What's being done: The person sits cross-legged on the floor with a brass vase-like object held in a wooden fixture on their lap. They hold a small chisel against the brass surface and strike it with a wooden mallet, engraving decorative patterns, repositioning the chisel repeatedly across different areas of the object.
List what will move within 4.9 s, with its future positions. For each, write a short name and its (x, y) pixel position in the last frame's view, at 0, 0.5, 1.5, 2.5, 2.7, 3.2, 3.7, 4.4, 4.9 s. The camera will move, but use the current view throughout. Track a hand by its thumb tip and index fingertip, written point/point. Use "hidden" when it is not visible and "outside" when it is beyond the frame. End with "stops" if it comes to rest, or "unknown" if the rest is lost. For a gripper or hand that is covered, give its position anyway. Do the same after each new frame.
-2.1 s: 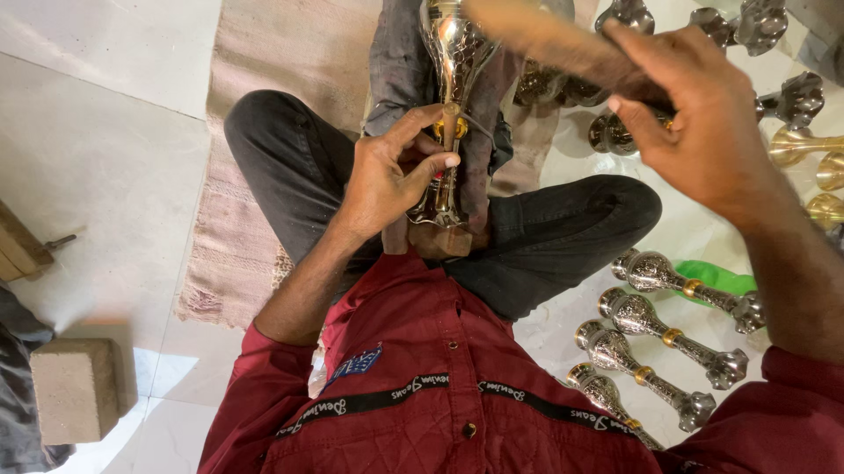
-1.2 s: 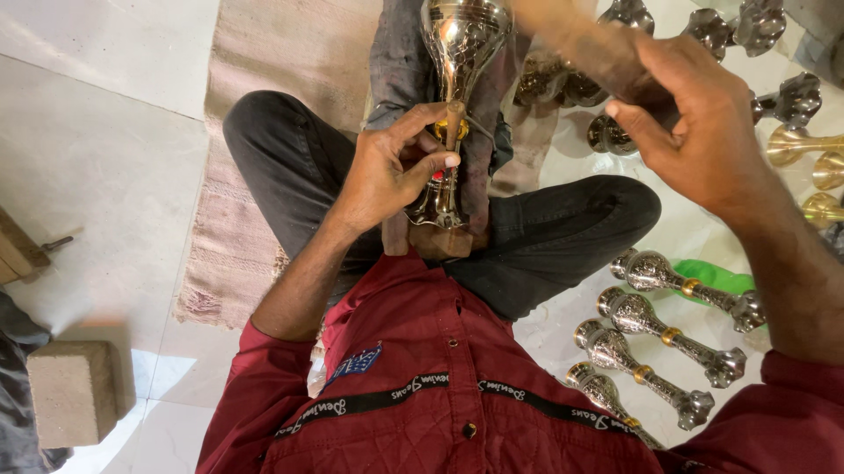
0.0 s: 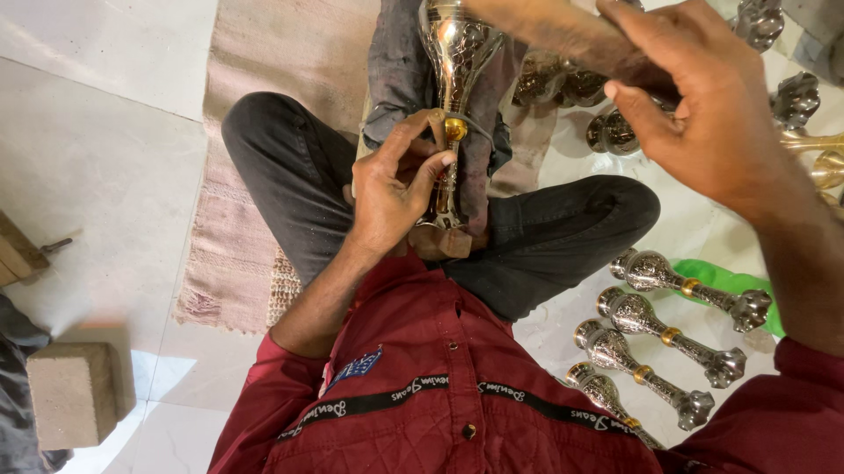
wooden mallet: (593, 46) (580, 49) (601, 77) (539, 41) (539, 45) (560, 54) (591, 51) (598, 29) (562, 32)
small chisel: (439, 136) (441, 135) (427, 128) (427, 135) (427, 134) (429, 131) (432, 127) (419, 127) (418, 126)
left hand: (449, 158)/(433, 113) (449, 160)/(435, 113) (441, 147)/(416, 105) (441, 152)/(414, 115) (442, 152)/(418, 116) (444, 151)/(420, 113) (443, 151)/(423, 109) (435, 143)/(402, 108) (437, 142)/(402, 106)
right hand: (605, 95)/(598, 21) (633, 89)/(591, 39) (619, 100)/(579, 68) (603, 76)/(544, 21) (627, 79)/(550, 39) (634, 75)/(577, 37) (650, 81)/(590, 42) (632, 68)/(577, 32) (597, 48)/(536, 14)

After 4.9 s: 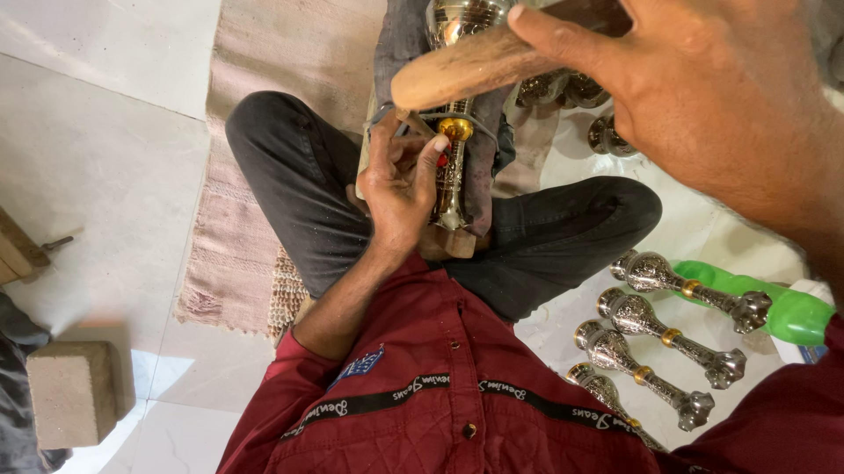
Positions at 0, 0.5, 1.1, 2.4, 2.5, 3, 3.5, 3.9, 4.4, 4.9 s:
wooden mallet: (567, 33) (554, 34) (572, 36) (552, 75) (547, 93) (533, 91) (564, 93) (601, 83) (622, 78) (587, 101)
small chisel: (421, 126) (420, 123) (422, 122) (406, 100) (419, 85) (494, 105) (494, 101) stops
left hand: (439, 142)/(404, 106) (439, 142)/(405, 104) (440, 142)/(410, 102) (420, 117)/(390, 71) (438, 113)/(423, 59) (487, 129)/(497, 97) (481, 125)/(495, 89) (484, 124)/(499, 87) (486, 120)/(494, 88) (478, 125)/(460, 122)
right hand: (601, 49)/(541, 14) (624, 66)/(556, 24) (625, 64)/(558, 18) (585, 119)/(586, 62) (564, 131)/(574, 76) (535, 140)/(557, 90) (567, 138)/(586, 86) (587, 133)/(608, 72) (604, 131)/(629, 70) (607, 144)/(612, 97)

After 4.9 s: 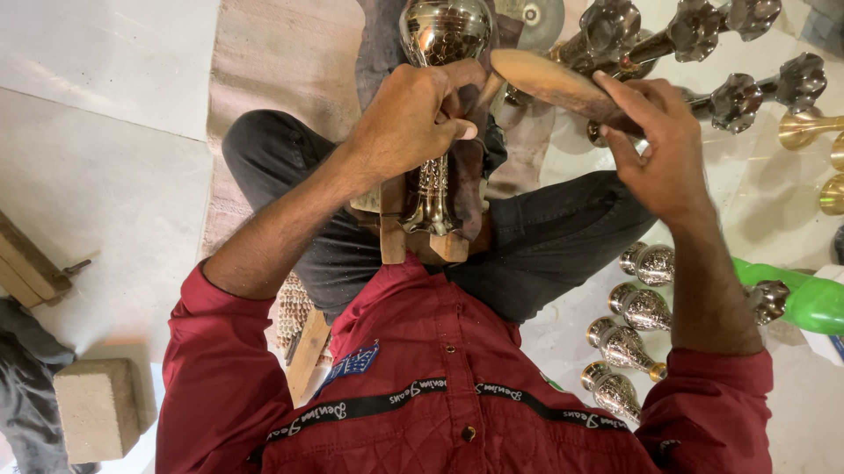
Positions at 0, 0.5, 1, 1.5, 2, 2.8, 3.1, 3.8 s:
wooden mallet: (583, 96) (590, 87) (602, 65) (641, 52) (597, 74) (628, 41) (583, 56) (585, 59)
small chisel: (484, 101) (482, 99) (479, 97) (474, 96) (465, 99) (458, 98) (457, 102) (453, 108)
left hand: (473, 128)/(455, 127) (474, 128)/(482, 86) (470, 127)/(480, 87) (467, 125)/(481, 75) (462, 126)/(475, 78) (457, 124)/(469, 77) (454, 127)/(464, 81) (449, 129)/(461, 81)
right hand: (607, 137)/(607, 90) (613, 126)/(616, 68) (621, 117)/(637, 59) (625, 108)/(644, 44) (636, 112)/(620, 61) (625, 79)/(644, 7) (621, 89)/(603, 29) (636, 88)/(603, 42)

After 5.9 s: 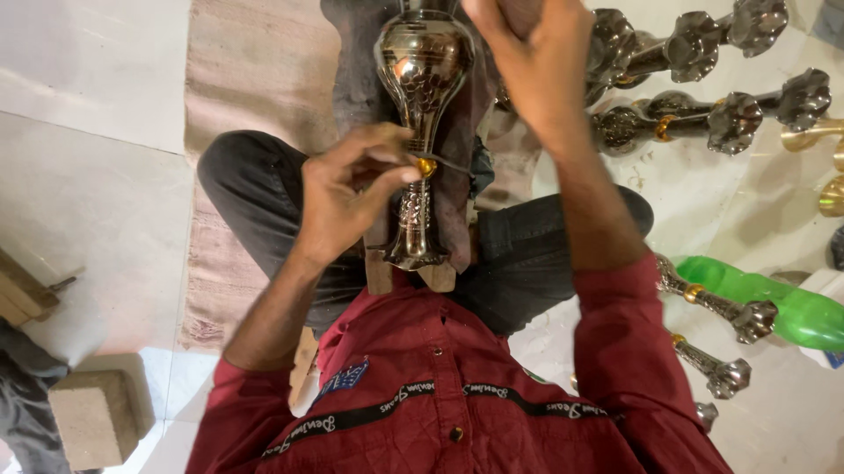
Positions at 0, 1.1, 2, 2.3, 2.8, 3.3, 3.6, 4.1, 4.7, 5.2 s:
wooden mallet: (520, 13) (571, 94) (589, 78) (558, 99) (567, 90) (606, 60) (600, 62) (596, 77) (593, 52) (581, 80)
small chisel: (402, 157) (447, 129) (449, 129) (447, 128) (449, 127) (447, 128) (450, 126) (451, 123) (451, 124) (444, 131)
left hand: (409, 172)/(400, 132) (438, 160)/(449, 109) (445, 160)/(454, 105) (441, 154)/(453, 103) (443, 157)/(457, 104) (445, 157)/(456, 107) (445, 154)/(459, 105) stops
right hand: (466, 4)/outside (580, 140)/(575, 72) (594, 139)/(593, 71) (599, 131)/(599, 64) (609, 126)/(610, 61) (615, 117)/(607, 52) (622, 112)/(614, 49) (624, 107)/(601, 48) (623, 102)/(603, 32) (627, 105)/(600, 50)

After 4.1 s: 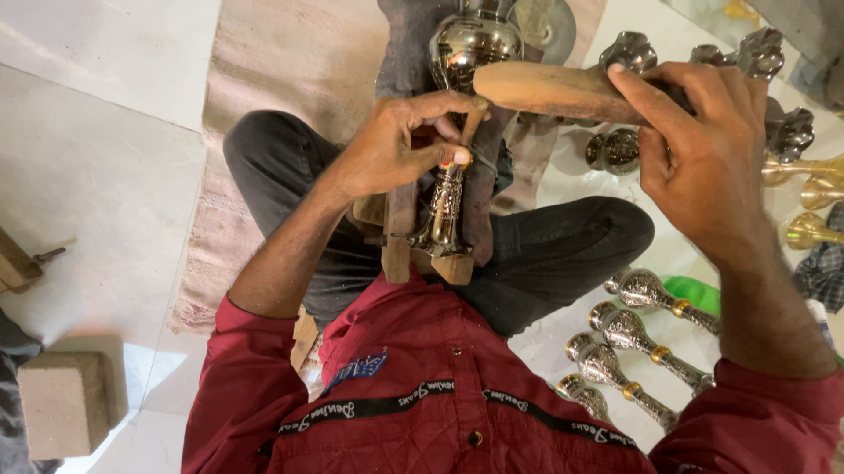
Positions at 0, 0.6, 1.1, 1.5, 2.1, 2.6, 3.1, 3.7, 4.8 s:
wooden mallet: (613, 95) (615, 70) (601, 95) (604, 94) hidden hidden hidden (685, 236) (560, 96)
small chisel: (470, 126) (469, 128) (463, 133) (383, 105) hidden hidden hidden (291, 134) (474, 106)
left hand: (466, 155)/(481, 105) (465, 154)/(478, 108) (468, 153)/(479, 104) (391, 90)/(373, 42) (308, 197)/(295, 200) (360, 205)/(359, 210) (326, 204)/(330, 209) (282, 108)/(288, 100) (458, 133)/(484, 80)
right hand: (634, 125)/(623, 68) (638, 119)/(628, 52) (639, 123)/(624, 68) (640, 152)/(657, 100) (533, 282)/(542, 291) (522, 296)/(532, 310) (527, 282)/(537, 298) (649, 233)/(666, 233) (564, 155)/(579, 94)

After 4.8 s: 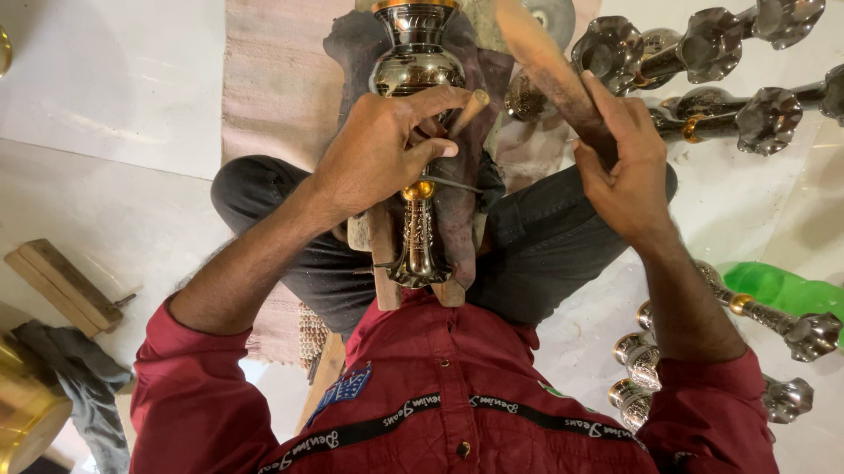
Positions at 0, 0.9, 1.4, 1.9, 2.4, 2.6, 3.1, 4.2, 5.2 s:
wooden mallet: (564, 86) (561, 108) (616, 86) (630, 87) (613, 90) (661, 67) (656, 86) (676, 44) (610, 50)
small chisel: (464, 117) (467, 117) (469, 118) (473, 114) (476, 116) (478, 115) (481, 112) (475, 109) (465, 109)
left hand: (452, 147)/(469, 90) (453, 146)/(469, 94) (459, 145)/(475, 90) (458, 147)/(478, 94) (464, 145)/(483, 93) stops
right hand: (580, 148)/(583, 82) (592, 149)/(596, 84) (612, 150)/(630, 82) (623, 152)/(622, 97) (638, 140)/(639, 78) (643, 143)/(655, 84) (652, 140)/(655, 81) (665, 114)/(676, 42) (689, 84)/(638, 27)

